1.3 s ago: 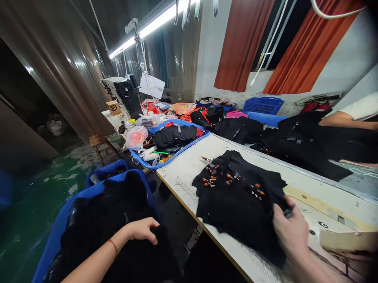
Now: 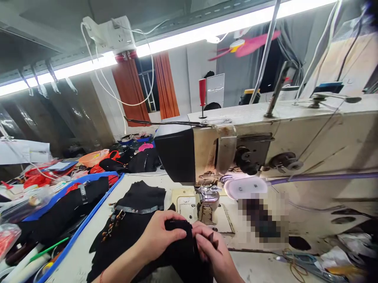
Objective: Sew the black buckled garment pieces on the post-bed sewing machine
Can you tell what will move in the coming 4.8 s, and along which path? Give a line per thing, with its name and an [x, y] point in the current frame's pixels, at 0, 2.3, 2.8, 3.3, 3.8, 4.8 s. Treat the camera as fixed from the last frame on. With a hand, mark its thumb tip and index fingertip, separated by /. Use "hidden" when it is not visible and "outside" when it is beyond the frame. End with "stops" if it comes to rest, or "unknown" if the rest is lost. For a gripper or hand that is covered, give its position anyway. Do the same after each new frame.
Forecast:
black fabric garment piece: [180, 255] [183, 240] [189, 245] [188, 244] [189, 241] [195, 227]
metal thread snips: [211, 240] hidden [220, 246] [223, 257] [223, 251] [223, 213]
left hand: [185, 234]/[186, 224] [181, 206]/[179, 202] [195, 218]/[192, 217] [193, 216]/[193, 219] [195, 216]/[195, 218] [201, 204]/[201, 207]
right hand: [193, 233]/[190, 245] outside [205, 234]/[206, 244] [204, 241]/[203, 248] [205, 233]/[205, 239] [206, 205]/[203, 206]

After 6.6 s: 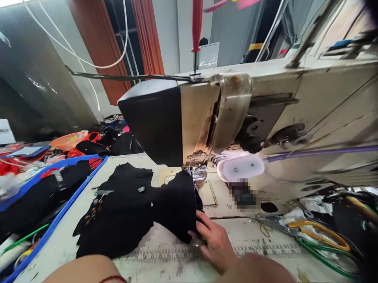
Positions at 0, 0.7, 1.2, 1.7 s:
black fabric garment piece: [177, 206] [177, 223] [186, 222] [184, 221]
metal thread snips: [196, 240] [207, 217] [216, 201] [212, 215]

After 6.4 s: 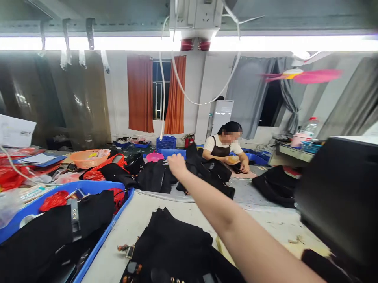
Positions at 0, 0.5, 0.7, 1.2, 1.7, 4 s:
black fabric garment piece: [319, 266] [319, 266] outside outside outside outside
metal thread snips: [166, 162] [321, 280] hidden outside outside hidden

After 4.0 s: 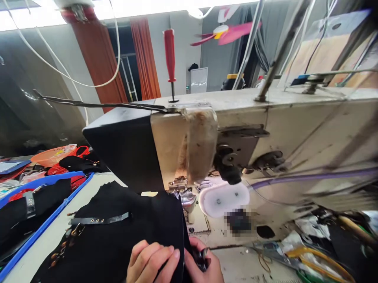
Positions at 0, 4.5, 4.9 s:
black fabric garment piece: [162, 228] [158, 207] [155, 208]
metal thread snips: [202, 258] hidden [199, 222]
left hand: outside/[176, 253] [178, 220]/[183, 218] [171, 221]/[182, 211]

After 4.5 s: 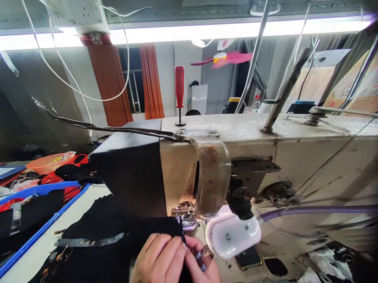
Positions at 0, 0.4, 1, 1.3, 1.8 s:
metal thread snips: hidden [201, 255] [194, 257] [196, 251] [206, 277]
left hand: [180, 252]/[184, 249] [171, 252]/[183, 239] [160, 247]/[176, 244] [160, 246]/[175, 241] [160, 268]/[173, 261]

